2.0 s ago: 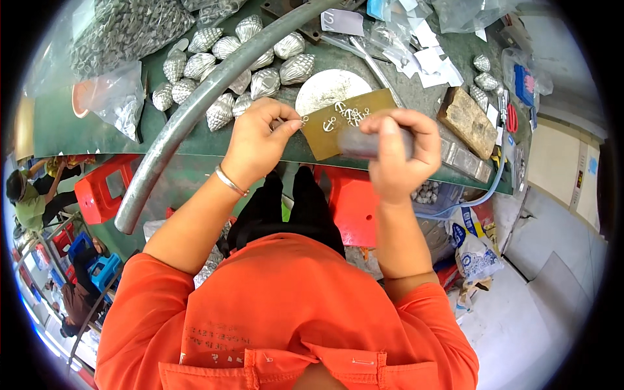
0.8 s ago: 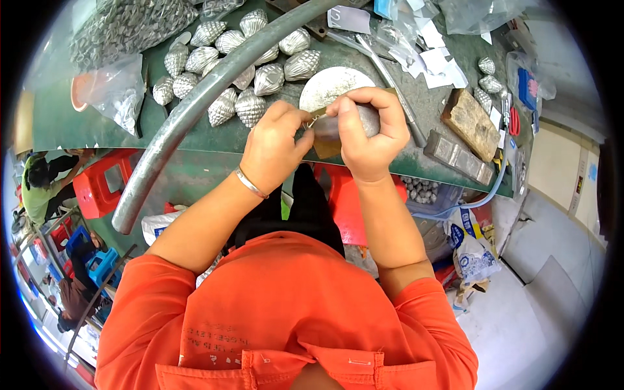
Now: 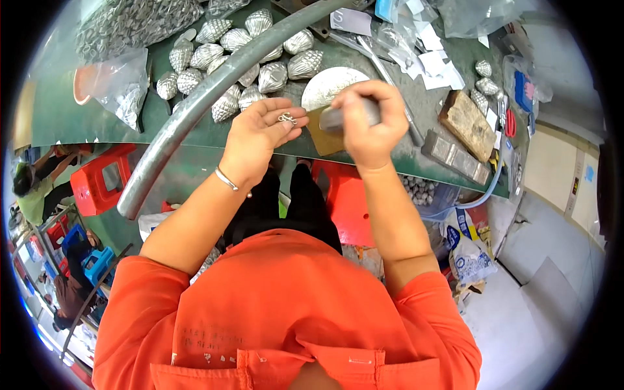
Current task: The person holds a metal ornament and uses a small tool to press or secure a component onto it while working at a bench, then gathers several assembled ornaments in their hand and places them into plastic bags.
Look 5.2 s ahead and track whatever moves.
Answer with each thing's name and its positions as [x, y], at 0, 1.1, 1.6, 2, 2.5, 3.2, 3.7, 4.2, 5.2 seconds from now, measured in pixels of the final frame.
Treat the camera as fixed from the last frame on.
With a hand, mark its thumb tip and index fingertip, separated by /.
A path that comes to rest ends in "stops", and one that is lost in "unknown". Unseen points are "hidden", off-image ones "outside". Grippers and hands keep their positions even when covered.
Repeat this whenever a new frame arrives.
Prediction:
steel cylinder tool: [346, 116] [358, 173] [360, 154] [375, 159] [393, 148] [385, 131] [409, 119] [418, 125] [413, 109]
bunch of silver anchor ornaments: [358, 115] [358, 115] [358, 115] [358, 115] [358, 115] [358, 115] [358, 115] [371, 116] [354, 115]
left hand: [290, 120]/[292, 106] [327, 139]/[326, 125] [330, 134]/[327, 129] [321, 127]/[321, 120] [335, 116]/[340, 111] [315, 137]/[314, 120] [321, 138]/[320, 119] [355, 141]/[367, 118] [356, 137]/[359, 126]
right hand: [350, 96]/[358, 93] [343, 144]/[346, 139] [345, 134]/[349, 126] [373, 123]/[373, 117] [385, 107]/[386, 101] [390, 118]/[405, 103] [445, 102]/[456, 92] [438, 104]/[446, 100] [421, 92]/[425, 88]

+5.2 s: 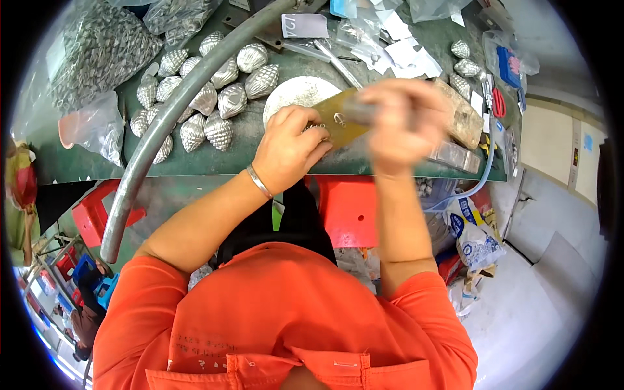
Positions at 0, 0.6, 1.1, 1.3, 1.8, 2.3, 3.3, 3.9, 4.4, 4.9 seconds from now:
steel cylinder tool: [375, 111] [417, 186] [393, 223] [392, 236] [353, 317] [348, 354] [369, 341] [367, 333] stops
bunch of silver anchor ornaments: [317, 126] [343, 119] [310, 130] hidden hidden hidden [289, 85] [294, 116] [282, 113] [269, 111]
left hand: [326, 146]/[326, 135] [338, 123]/[339, 111] [317, 134]/[312, 117] [315, 119]/[311, 110] [325, 93]/[307, 76] [320, 76]/[314, 61] [309, 53]/[299, 71] [298, 129]/[290, 105] [304, 116]/[303, 106] [286, 91]/[288, 103]
right hand: [382, 90]/[385, 86] [453, 171]/[458, 166] [428, 206]/[420, 202] [418, 230]/[413, 224] [361, 330]/[356, 320] [353, 363]/[352, 354] [375, 341]/[372, 334] [374, 332]/[370, 324] [374, 333]/[369, 324] [376, 325]/[370, 321]

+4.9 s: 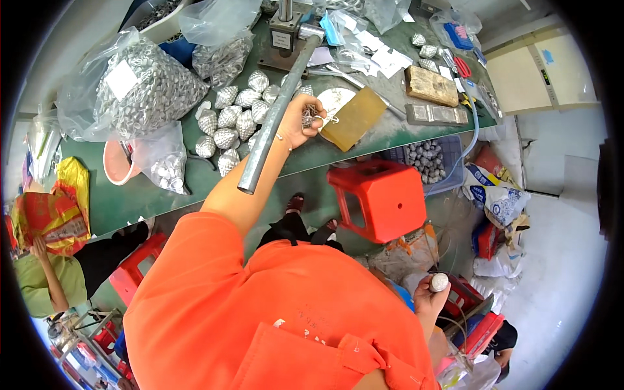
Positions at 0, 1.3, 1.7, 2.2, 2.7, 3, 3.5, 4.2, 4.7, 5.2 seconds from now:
steel cylinder tool: [439, 283] [133, 166] [134, 137] hidden hidden hidden hidden hidden hidden hidden
bunch of silver anchor ornaments: [312, 116] [208, 323] [199, 340] [161, 347] [186, 370] [162, 378] [138, 378] [139, 381] [128, 380] [113, 382]
left hand: [319, 101]/[322, 108] [193, 313]/[201, 317] [186, 333]/[191, 335] [159, 358]/[143, 341] [184, 376]/[175, 369] outside/[155, 378] outside/[133, 377] [143, 387]/[133, 380] [133, 387]/[124, 380] outside/[109, 383]
right hand: [446, 276]/[439, 275] [127, 162]/[135, 146] [134, 136]/[136, 119] [117, 199]/[112, 195] [133, 286]/[130, 283] [125, 295]/[123, 293] [108, 304]/[107, 303] outside unknown

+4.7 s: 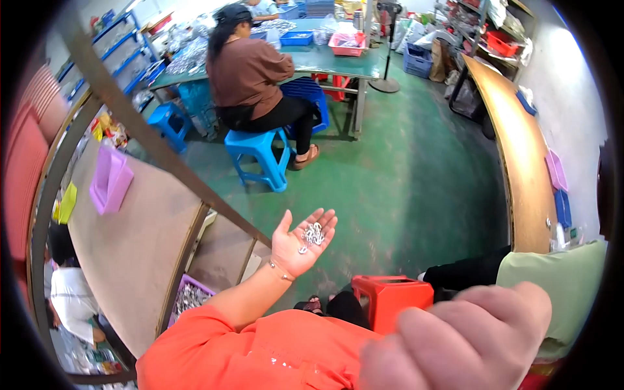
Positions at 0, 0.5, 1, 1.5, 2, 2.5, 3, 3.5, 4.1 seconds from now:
bunch of silver anchor ornaments: [313, 235] [317, 115] [290, 76] [298, 66] [300, 58] [293, 55] hidden hidden hidden
left hand: [286, 208]/[317, 209] [289, 99]/[319, 94] [275, 71]/[289, 63] [288, 63]/[295, 60] [294, 54]/[297, 52] [280, 54]/[291, 51] [287, 73]/[286, 75] [303, 57]/[303, 57] [387, 63]/[390, 61]
right hand: [386, 357]/[406, 339] [413, 102]/[417, 90] [413, 130]/[415, 131] [442, 187]/[441, 189] [427, 117]/[426, 118] [428, 136]/[427, 138] [420, 127]/[417, 130] [397, 161]/[395, 166] [417, 186]/[414, 190]

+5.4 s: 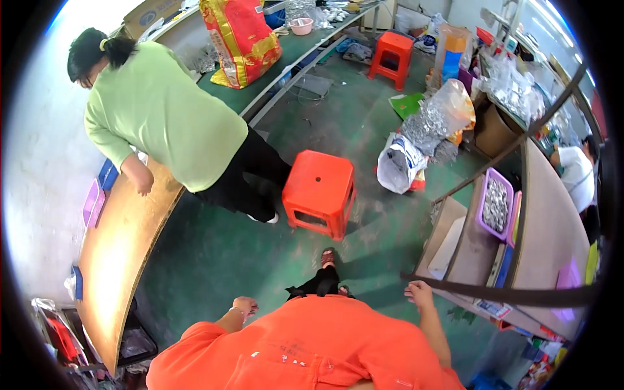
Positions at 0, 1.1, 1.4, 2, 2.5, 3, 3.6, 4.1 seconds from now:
bunch of clear bags of metal parts: hidden hidden hidden hidden [229, 36] [227, 36] [261, 39] [275, 55]
small clear bag of metal parts: hidden hidden hidden hidden [220, 42] [220, 42] [220, 42] [211, 64]
left hand: [255, 300]/[258, 303] [327, 197]/[327, 200] [323, 187]/[324, 191] [270, 91]/[279, 91] [233, 76]/[241, 72] [351, 114]/[350, 122] [273, 45]/[255, 51] [277, 59]/[272, 58]
right hand: [410, 285]/[409, 284] [446, 144]/[445, 146] [417, 110]/[416, 113] [320, 39]/[318, 41] [252, 32]/[248, 28] [225, 44]/[218, 39] [268, 44]/[268, 43] [207, 64]/[200, 57]

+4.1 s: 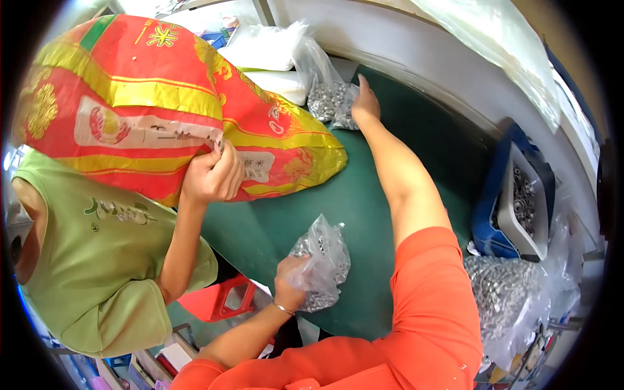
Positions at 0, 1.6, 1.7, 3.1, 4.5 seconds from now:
bunch of clear bags of metal parts: [320, 265] [214, 373] [208, 375] [134, 363] [76, 279]
small clear bag of metal parts: [345, 107] [241, 367] [233, 370] [131, 324] [81, 239]
left hand: [309, 271]/[309, 261] [232, 376]/[220, 359] [234, 380]/[224, 365] [136, 364]/[138, 364] [78, 278]/[79, 279]
right hand: [346, 99]/[364, 76] [233, 377]/[249, 374] [226, 380]/[240, 377] [126, 308]/[127, 307] [80, 228]/[81, 228]

